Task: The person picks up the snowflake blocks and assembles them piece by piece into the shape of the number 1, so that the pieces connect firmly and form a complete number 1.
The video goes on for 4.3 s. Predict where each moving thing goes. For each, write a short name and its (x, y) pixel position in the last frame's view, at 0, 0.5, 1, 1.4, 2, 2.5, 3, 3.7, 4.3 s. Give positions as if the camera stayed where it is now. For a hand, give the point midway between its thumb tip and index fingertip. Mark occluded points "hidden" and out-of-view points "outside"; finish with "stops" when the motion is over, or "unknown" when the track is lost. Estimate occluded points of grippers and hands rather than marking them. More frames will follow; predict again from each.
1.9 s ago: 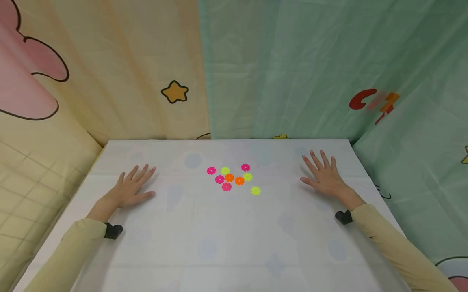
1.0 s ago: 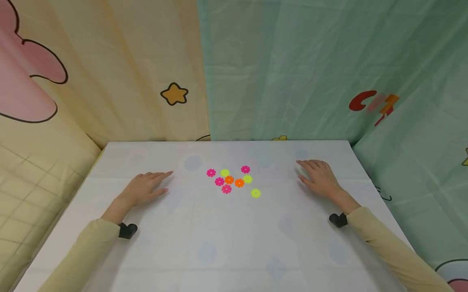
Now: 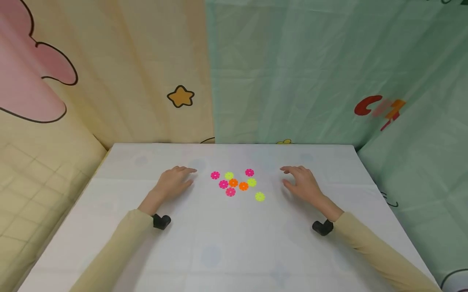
pink snowflake block: (215, 175) (215, 175) (215, 175) (216, 175) (216, 174) (216, 175) (217, 174) (218, 171) (225, 171)
yellow snowflake block: (260, 196) (260, 196) (260, 196) (260, 196) (260, 196) (260, 196) (261, 198) (261, 191) (254, 178)
left hand: (191, 177) (202, 171) (211, 171) (212, 175) (215, 175) (214, 176) (217, 175) (218, 171) (225, 171)
right hand: (282, 176) (272, 177) (265, 182) (263, 188) (259, 194) (259, 197) (261, 200) (259, 191) (254, 178)

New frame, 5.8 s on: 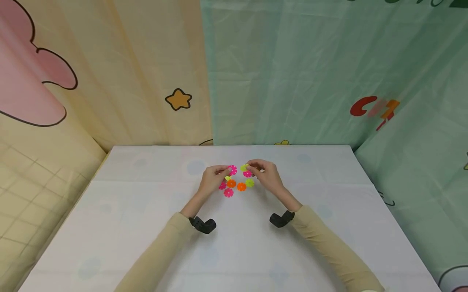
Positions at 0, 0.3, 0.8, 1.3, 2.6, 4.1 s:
pink snowflake block: (233, 170) (233, 171) (234, 170) (233, 170) (234, 172) (217, 176)
yellow snowflake block: (245, 169) (243, 168) (242, 168) (241, 168) (239, 168) (224, 175)
left hand: (229, 170) (230, 171) (231, 170) (230, 171) (233, 169) (222, 177)

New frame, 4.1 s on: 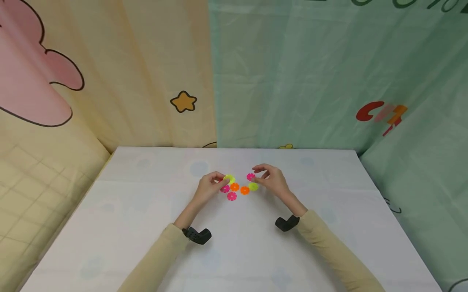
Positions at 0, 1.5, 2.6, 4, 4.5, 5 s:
yellow snowflake block: (227, 178) (225, 173) (226, 176) (232, 176) (234, 176) (237, 176)
pink snowflake block: (251, 177) (251, 176) (250, 169) (242, 172) stops
right hand: (251, 175) (249, 177) (250, 168) (241, 170) stops

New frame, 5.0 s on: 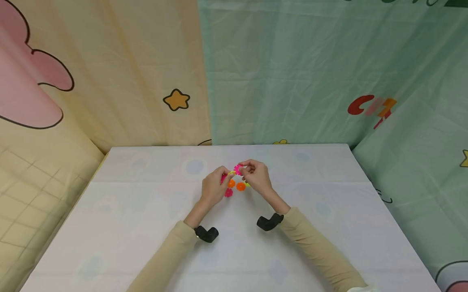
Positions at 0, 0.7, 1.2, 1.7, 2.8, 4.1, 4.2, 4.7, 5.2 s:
pink snowflake block: (223, 178) (225, 180) (223, 181) (221, 180) (217, 181) (207, 181) (206, 181) (208, 181) hidden
yellow snowflake block: (232, 173) (233, 176) (231, 177) (231, 176) (223, 178) (211, 177) (210, 177) (213, 179) (212, 179)
pink snowflake block: (238, 170) (240, 172) (238, 175) (238, 174) (230, 175) (219, 173) (218, 172) (221, 174) (223, 174)
left hand: (230, 176) (232, 178) (230, 181) (230, 178) (228, 178) (215, 176) (215, 174) (219, 177) (221, 176)
right hand: (237, 168) (240, 172) (238, 174) (239, 170) (240, 172) (247, 181) (247, 182) (247, 183) (248, 179)

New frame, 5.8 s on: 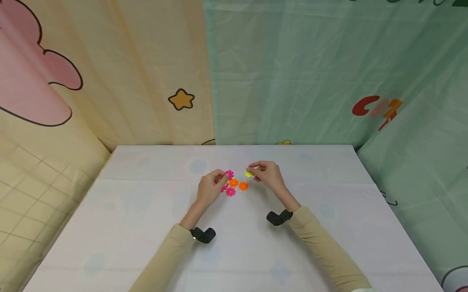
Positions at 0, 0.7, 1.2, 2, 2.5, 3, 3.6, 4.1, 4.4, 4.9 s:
pink snowflake block: (230, 174) (233, 171) (235, 169) (237, 168) (235, 166) (237, 167) (236, 168) stops
yellow snowflake block: (249, 174) (243, 162) (241, 163) (241, 162) (240, 161) (242, 163) (242, 164) (242, 162) stops
left hand: (226, 177) (231, 174) (233, 173) (234, 171) (233, 170) (235, 170) (236, 171) (235, 169) stops
right hand: (246, 169) (243, 160) stops

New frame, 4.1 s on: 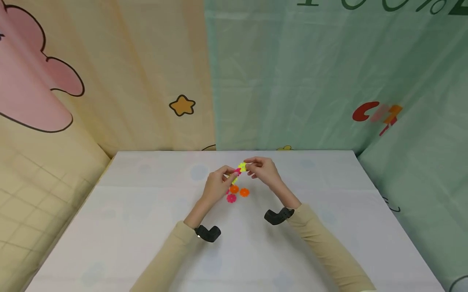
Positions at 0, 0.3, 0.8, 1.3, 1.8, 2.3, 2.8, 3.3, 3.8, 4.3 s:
yellow snowflake block: (229, 178) (230, 178) (230, 178) (223, 178) (212, 177) (207, 175) (210, 180) (213, 184) hidden hidden
pink snowflake block: (238, 171) (237, 171) (234, 172) (227, 172) (217, 171) (211, 171) (208, 171) (214, 175) stops
yellow snowflake block: (243, 167) (242, 167) (239, 167) (235, 168) (223, 166) (217, 166) (214, 166) (215, 167) (218, 167) (222, 170)
left hand: (236, 174) (235, 173) (236, 172) (231, 171) (220, 170) (214, 169) (212, 169) (214, 170) (216, 171) (220, 174)
right hand: (243, 164) (243, 163) (240, 164) (240, 164) (242, 170) (242, 176) (243, 185) (241, 191) (242, 192) (243, 188)

